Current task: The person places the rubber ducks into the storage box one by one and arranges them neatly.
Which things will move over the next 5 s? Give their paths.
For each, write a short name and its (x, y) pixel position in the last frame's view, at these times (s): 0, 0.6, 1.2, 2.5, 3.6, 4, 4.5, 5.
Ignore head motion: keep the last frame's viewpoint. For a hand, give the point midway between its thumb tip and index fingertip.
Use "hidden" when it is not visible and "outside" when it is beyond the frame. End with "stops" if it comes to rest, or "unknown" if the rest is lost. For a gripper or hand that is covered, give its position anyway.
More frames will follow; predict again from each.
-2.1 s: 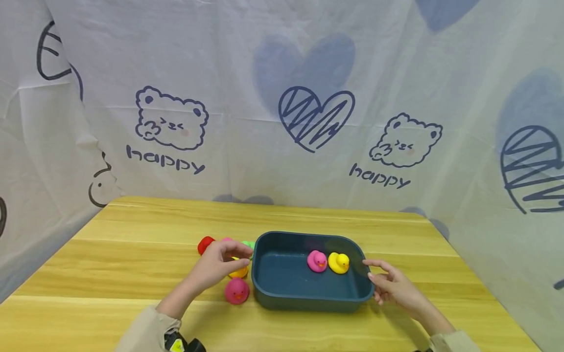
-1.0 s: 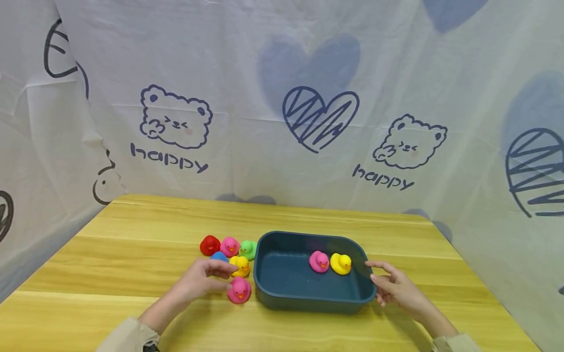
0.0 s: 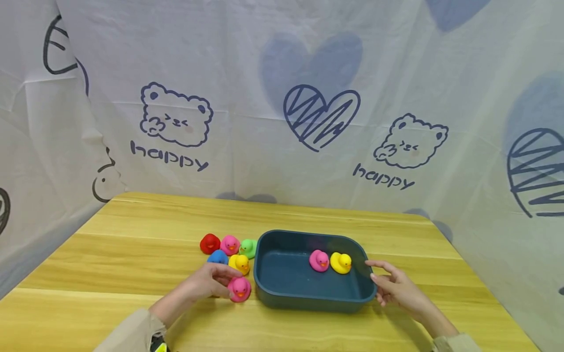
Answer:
pink rubber duck: (240, 289) (240, 290) (240, 285) (261, 258) (293, 243) (303, 240) (306, 242) (309, 249)
left hand: (239, 280) (242, 283) (243, 277) (259, 253) (289, 236) (297, 234) (302, 234) (303, 241)

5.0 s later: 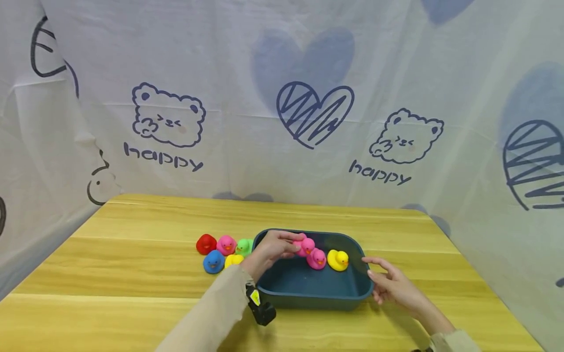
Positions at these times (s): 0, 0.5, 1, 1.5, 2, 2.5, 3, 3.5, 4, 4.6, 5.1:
pink rubber duck: (305, 247) (303, 254) (300, 256) stops
left hand: (300, 239) (297, 246) (295, 250) (294, 251) (292, 249) (290, 242) (288, 238) (281, 238) (267, 236) (239, 231) (222, 230)

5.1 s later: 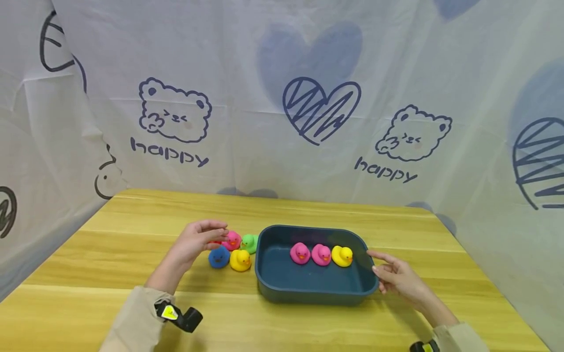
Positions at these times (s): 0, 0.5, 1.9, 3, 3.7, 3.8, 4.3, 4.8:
blue rubber duck: (219, 257) (219, 257) (220, 257) (220, 253) (223, 242) (225, 241) (238, 234) (256, 229)
left hand: (227, 225) (218, 229) (222, 247) (221, 244) (222, 236) (224, 235) (238, 228) (256, 229)

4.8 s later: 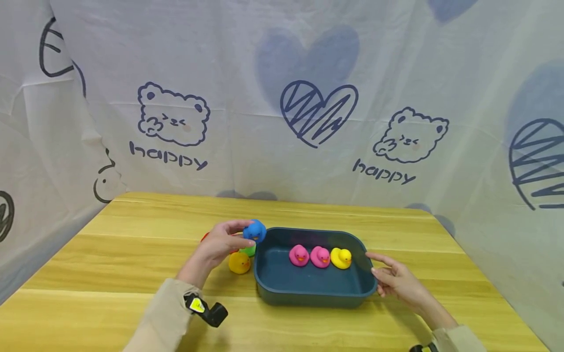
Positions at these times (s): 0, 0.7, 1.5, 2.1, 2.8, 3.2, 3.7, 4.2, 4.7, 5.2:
blue rubber duck: (255, 232) (268, 231) (281, 237) (290, 239) (287, 245) (284, 250) (280, 255) stops
left hand: (255, 231) (269, 230) (282, 235) (287, 236) (284, 237) (282, 239) (285, 238) (280, 225) (274, 226) (259, 233)

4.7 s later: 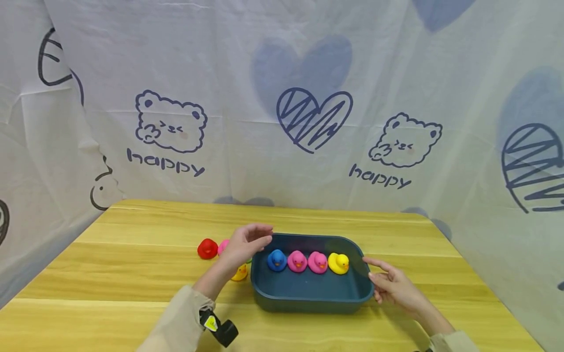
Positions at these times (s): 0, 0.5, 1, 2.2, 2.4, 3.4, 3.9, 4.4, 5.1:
yellow rubber duck: (240, 272) (240, 272) (240, 272) (237, 269) (237, 268) (235, 266) (238, 257) (238, 249) (259, 244)
left hand: (271, 231) (256, 239) (244, 247) (240, 260) (241, 260) (239, 258) (239, 251) (242, 244) (261, 242)

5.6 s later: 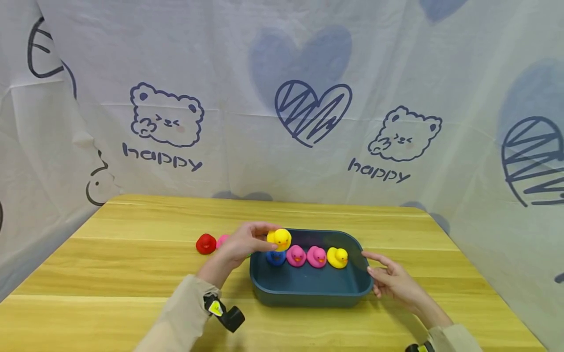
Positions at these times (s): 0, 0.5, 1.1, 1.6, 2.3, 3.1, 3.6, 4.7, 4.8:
yellow rubber duck: (279, 240) (298, 243) (319, 254) (333, 266) (345, 279) (348, 285) stops
left hand: (278, 236) (294, 238) (314, 247) (326, 257) (335, 268) (337, 277) (337, 275) (311, 242) (308, 240)

